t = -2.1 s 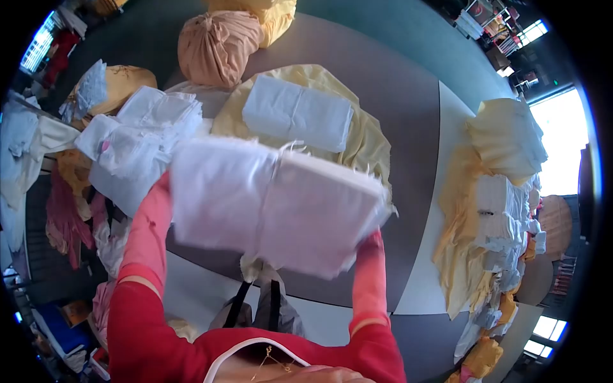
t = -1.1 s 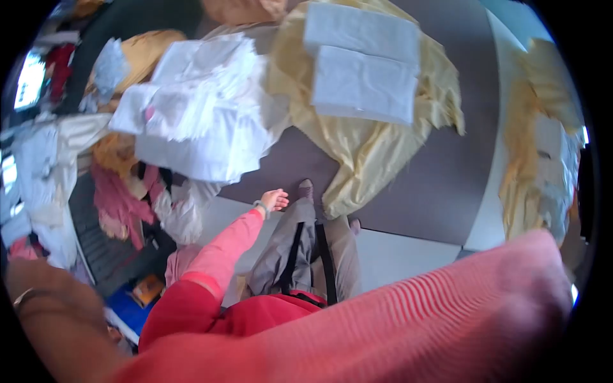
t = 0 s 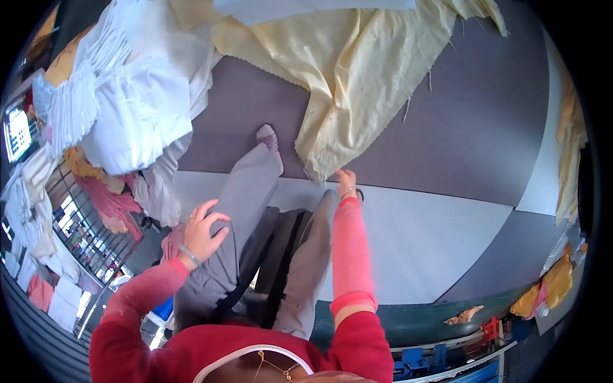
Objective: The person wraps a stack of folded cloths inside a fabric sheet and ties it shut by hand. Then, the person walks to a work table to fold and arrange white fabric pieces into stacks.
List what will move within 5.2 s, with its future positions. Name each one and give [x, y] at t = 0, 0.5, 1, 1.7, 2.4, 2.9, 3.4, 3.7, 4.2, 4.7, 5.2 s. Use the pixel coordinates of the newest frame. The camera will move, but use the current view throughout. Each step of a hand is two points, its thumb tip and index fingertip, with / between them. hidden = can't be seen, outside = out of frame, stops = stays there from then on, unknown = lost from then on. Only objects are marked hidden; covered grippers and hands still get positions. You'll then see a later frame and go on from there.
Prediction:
pale yellow fabric sheet: [350, 62] [346, 58] [339, 43] outside outside outside outside outside outside outside hidden
left hand: [224, 228]/[224, 220] [209, 211]/[210, 202] [205, 224]/[206, 217] [217, 140]/[251, 164] [225, 166]/[250, 171] [254, 195]/[266, 207] [265, 198]/[269, 204] [259, 195]/[263, 202] [244, 177]/[255, 188] [195, 60]/[231, 80] unknown
right hand: [335, 166]/[345, 166] [324, 155]/[327, 157] [363, 215]/[359, 205] [277, 214]/[249, 183] [380, 45]/[400, 31] [364, 46]/[360, 47] [415, 60]/[408, 55] [340, 45]/[346, 42] [447, 118]/[468, 103] [493, 135]/[479, 132] unknown

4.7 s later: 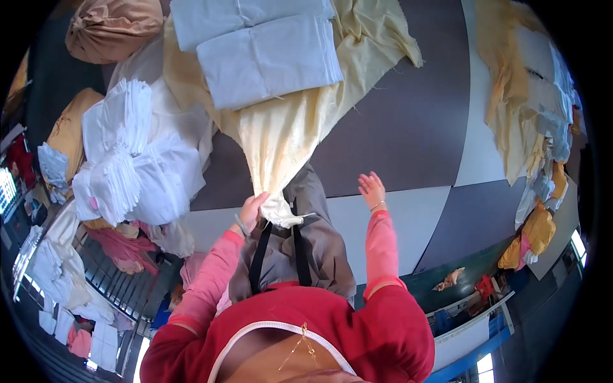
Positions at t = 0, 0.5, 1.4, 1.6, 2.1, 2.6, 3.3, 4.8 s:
pale yellow fabric sheet: [287, 117] [252, 107] [241, 30] [257, 18] outside outside outside [230, 25]
left hand: [265, 194]/[274, 196] [223, 187]/[236, 184] [233, 2]/[232, 1] outside outside outside outside [231, 46]/[233, 37]
right hand: [369, 177]/[368, 173] [250, 172]/[251, 156] outside outside outside outside outside [222, 83]/[213, 73]

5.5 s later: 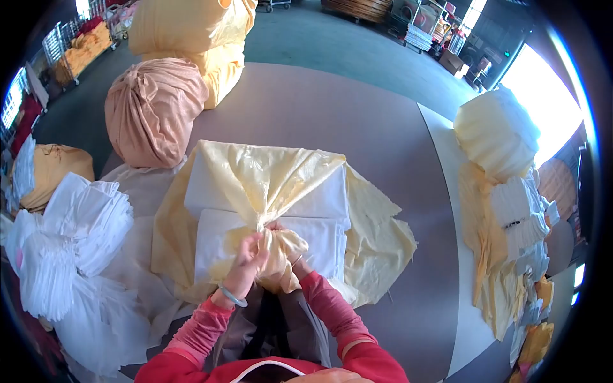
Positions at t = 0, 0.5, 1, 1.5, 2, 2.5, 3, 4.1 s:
pale yellow fabric sheet: [268, 206] [268, 203] [280, 221] [275, 196] [276, 213] [275, 217] [275, 209] [270, 230]
left hand: [257, 243]/[256, 230] [243, 211]/[253, 211] [223, 204]/[218, 207] [290, 227]/[290, 211] [283, 240]/[285, 232] [280, 248]/[284, 240] [280, 237]/[284, 232] [187, 298]/[191, 298]
right hand: [267, 235]/[266, 231] [263, 253]/[268, 226] [316, 278]/[315, 281] [285, 235]/[281, 219] [304, 221]/[295, 220] [286, 252]/[283, 248] [286, 233]/[278, 225] [352, 295]/[354, 296]

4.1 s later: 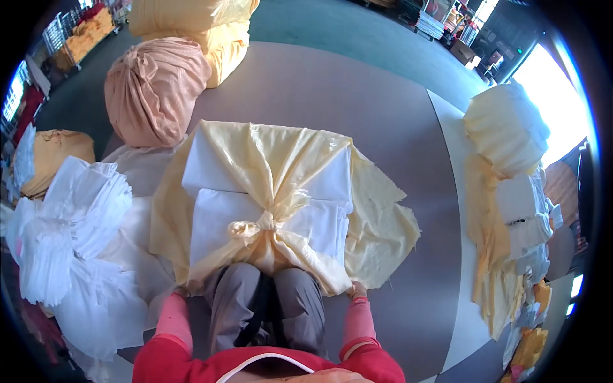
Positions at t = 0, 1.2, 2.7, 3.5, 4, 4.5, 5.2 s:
pale yellow fabric sheet: [270, 211] [263, 201] [263, 203] [259, 205] [261, 207] [243, 203] [249, 200]
left hand: [184, 279]/[188, 280] [175, 237]/[173, 240] [158, 234]/[162, 235] [155, 235]/[160, 236] [169, 231]/[169, 233] [133, 178]/[142, 178] [197, 201]/[196, 197]
right hand: [351, 281]/[354, 283] [259, 205]/[267, 172] [280, 201]/[283, 193] [285, 204]/[288, 199] [278, 203]/[279, 198] [289, 206]/[292, 199] [218, 208]/[218, 198]

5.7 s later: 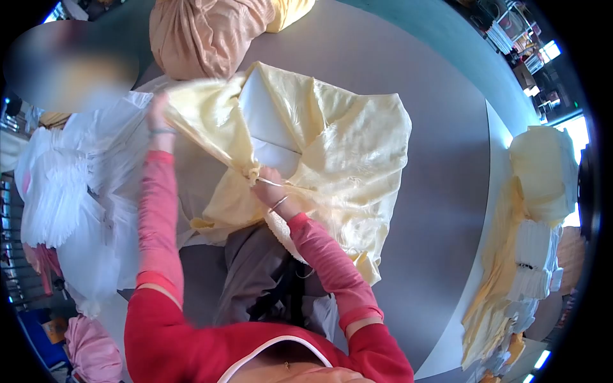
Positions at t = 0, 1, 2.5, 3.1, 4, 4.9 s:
pale yellow fabric sheet: [308, 172] [315, 180] [315, 166] [311, 166] [318, 157] [311, 157]
left hand: [168, 99]/[174, 97] [284, 234]/[294, 199] [286, 172]/[287, 173] [250, 209]/[251, 202] [296, 154]/[295, 152] [268, 208]/[276, 198]
right hand: [250, 174]/[250, 165] [273, 264]/[279, 256] [294, 148]/[289, 151] [338, 134]/[340, 133] [298, 163]/[298, 160] [304, 134]/[302, 139]

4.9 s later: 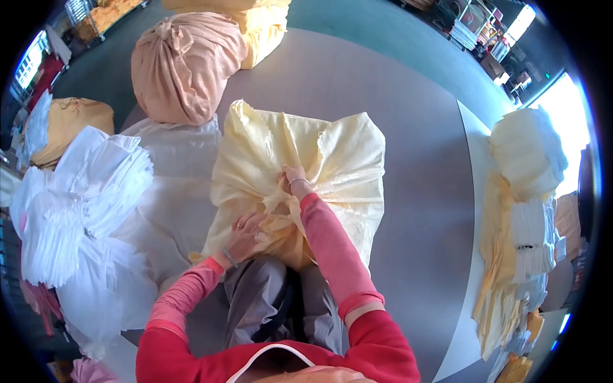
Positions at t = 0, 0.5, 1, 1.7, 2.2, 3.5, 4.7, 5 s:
pale yellow fabric sheet: [295, 187] [284, 199] stops
left hand: [260, 239]/[266, 229] [235, 248]/[229, 232] [237, 247]/[229, 226] outside outside outside unknown
right hand: [286, 166]/[284, 172] [331, 252]/[335, 232] [327, 251]/[329, 225] [224, 317]/[225, 313] outside outside unknown

